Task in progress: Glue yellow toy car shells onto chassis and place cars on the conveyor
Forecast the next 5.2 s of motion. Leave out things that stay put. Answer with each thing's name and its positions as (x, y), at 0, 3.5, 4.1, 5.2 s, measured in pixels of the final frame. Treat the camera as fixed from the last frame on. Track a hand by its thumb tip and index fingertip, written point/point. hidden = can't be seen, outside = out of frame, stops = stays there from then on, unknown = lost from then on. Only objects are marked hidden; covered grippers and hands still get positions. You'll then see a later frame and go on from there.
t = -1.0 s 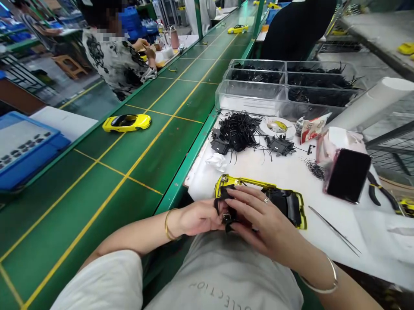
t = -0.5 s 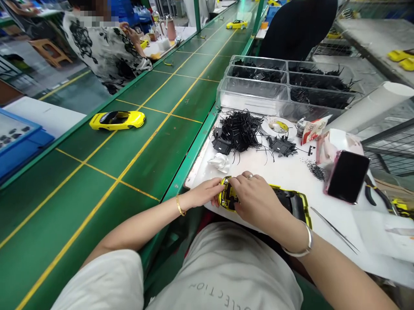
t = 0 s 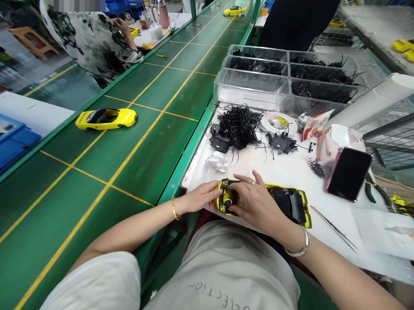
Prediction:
yellow toy car shell: (265, 201) (118, 195) stops
yellow toy car shell: (107, 118) (131, 131) (286, 224) (265, 217)
left hand: (226, 191)/(227, 191) (158, 134)/(138, 136) (274, 275)/(266, 232) (294, 163)/(273, 169)
right hand: (233, 203)/(230, 191) (281, 208)/(275, 204) (291, 244)/(281, 223) unknown

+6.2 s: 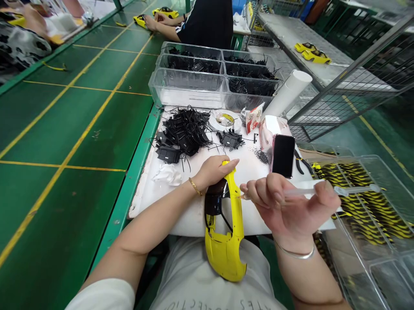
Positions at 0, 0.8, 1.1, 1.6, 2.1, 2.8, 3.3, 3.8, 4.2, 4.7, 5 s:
yellow toy car shell: (224, 221) (223, 222) (222, 223) (224, 224) (225, 220) (225, 212) (225, 212) (226, 217) (226, 216) (225, 211) (225, 210)
clear glue syringe: (301, 192) outside (363, 192) (352, 190) stops
metal tweezers: (278, 205) (278, 205) (278, 205) (271, 198) (281, 149) (274, 154) (274, 154) (280, 161) (268, 163) (266, 174) (263, 174)
left hand: (239, 160)/(226, 171) (234, 161)/(223, 170) (233, 163)/(222, 171) (230, 160)/(219, 169) (232, 161)/(222, 170) (231, 160)/(221, 170) (231, 161)/(222, 170) (238, 162)/(236, 163) (237, 153)/(234, 165) (235, 151)/(232, 163) (236, 151)/(232, 163)
right hand: (328, 178)/(284, 205) outside/(407, 231) (413, 185)/(376, 184) (286, 209)/(276, 202) (264, 151)/(266, 150) (261, 154)/(262, 154) (261, 154)/(261, 155) (262, 159)/(265, 158) (247, 161)/(251, 160) (242, 164)/(248, 164) (241, 164)/(245, 164)

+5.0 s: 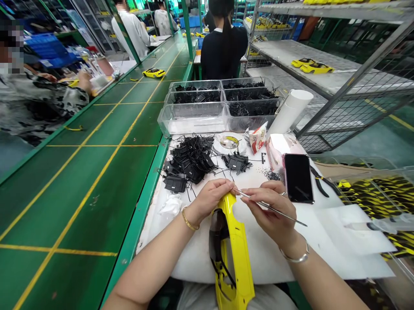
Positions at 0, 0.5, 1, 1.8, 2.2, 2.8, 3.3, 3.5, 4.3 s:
metal tweezers: (272, 208) (273, 207) (274, 206) (278, 204) (305, 178) (273, 171) (272, 172) (272, 172) (260, 204)
left hand: (238, 182)/(237, 193) (238, 183)/(237, 193) (238, 183)/(237, 193) (241, 189)/(242, 193) (235, 189)/(239, 197) (235, 189)/(238, 197) (234, 190)/(238, 197) (234, 189)/(238, 196) (228, 178)/(231, 186)
right hand: (245, 196)/(248, 199) (246, 196)/(250, 199) (245, 196)/(250, 199) (251, 193)/(259, 192) (279, 169)/(284, 167) (262, 171)/(263, 170) (262, 172)/(261, 171) (262, 172)/(262, 171) (241, 193)/(241, 193)

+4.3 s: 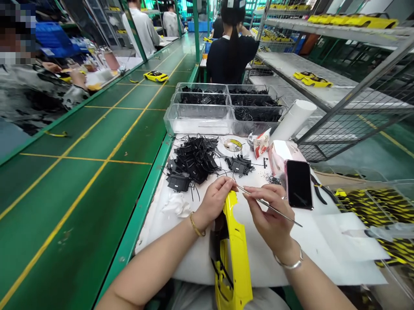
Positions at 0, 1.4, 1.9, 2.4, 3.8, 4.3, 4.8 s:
yellow toy car shell: (231, 254) (232, 253) (240, 278) (241, 275) (240, 276) (240, 277) (243, 275)
metal tweezers: (269, 206) (272, 193) (310, 262) (305, 268) (274, 234) (285, 234) (280, 244)
left hand: (234, 180)/(235, 187) (235, 181)/(237, 191) (251, 208)/(252, 210) (249, 233)/(248, 220) (246, 230)/(245, 221) (248, 235)/(245, 220) (248, 238)/(245, 221)
right hand: (247, 195)/(248, 195) (250, 190)/(254, 191) (274, 246)/(284, 255) (271, 252)/(282, 261) (260, 235)/(257, 227) (272, 227)/(265, 227) (270, 238)/(260, 238)

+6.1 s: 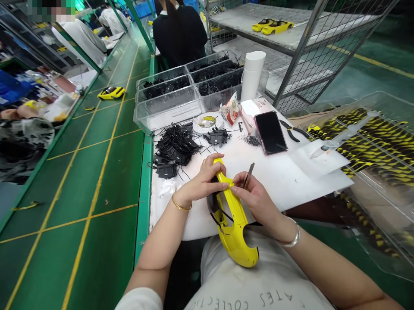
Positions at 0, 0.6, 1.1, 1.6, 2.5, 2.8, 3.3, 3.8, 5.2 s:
yellow toy car shell: (232, 215) (211, 217) (212, 205) (214, 201) (210, 205) (210, 205) (210, 205) (210, 205) (223, 207)
clear glue syringe: (342, 138) (342, 138) (342, 138) (339, 151) (231, 190) (226, 194) (225, 194) (233, 201) hidden
metal tweezers: (248, 178) (270, 170) (284, 179) stops
left hand: (229, 185)/(224, 178) (220, 166)/(212, 159) (247, 185)/(249, 176) (193, 234)/(179, 189) (210, 232)/(188, 192) (210, 232)/(188, 192) unknown
right hand: (231, 185)/(235, 182) (267, 175)/(263, 169) (365, 154)/(384, 144) (321, 147)/(312, 149) (237, 180)/(236, 201) (229, 188)/(228, 201) (229, 191)/(226, 199) (235, 193)/(231, 204) unknown

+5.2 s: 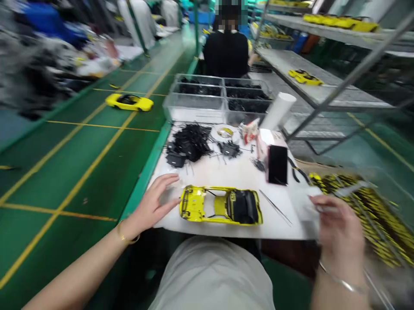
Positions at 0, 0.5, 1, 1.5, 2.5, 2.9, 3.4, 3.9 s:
black plastic chassis piece: (175, 159) (175, 154) (184, 169) (229, 201) (243, 199) (241, 203) (211, 203) (225, 220)
left hand: (178, 197)/(180, 178) (176, 158)/(166, 157) (177, 162)/(176, 160) (205, 185)/(204, 174) (165, 152)/(162, 154) (167, 159)/(161, 161) (205, 191)/(206, 183) (218, 225)/(234, 219)

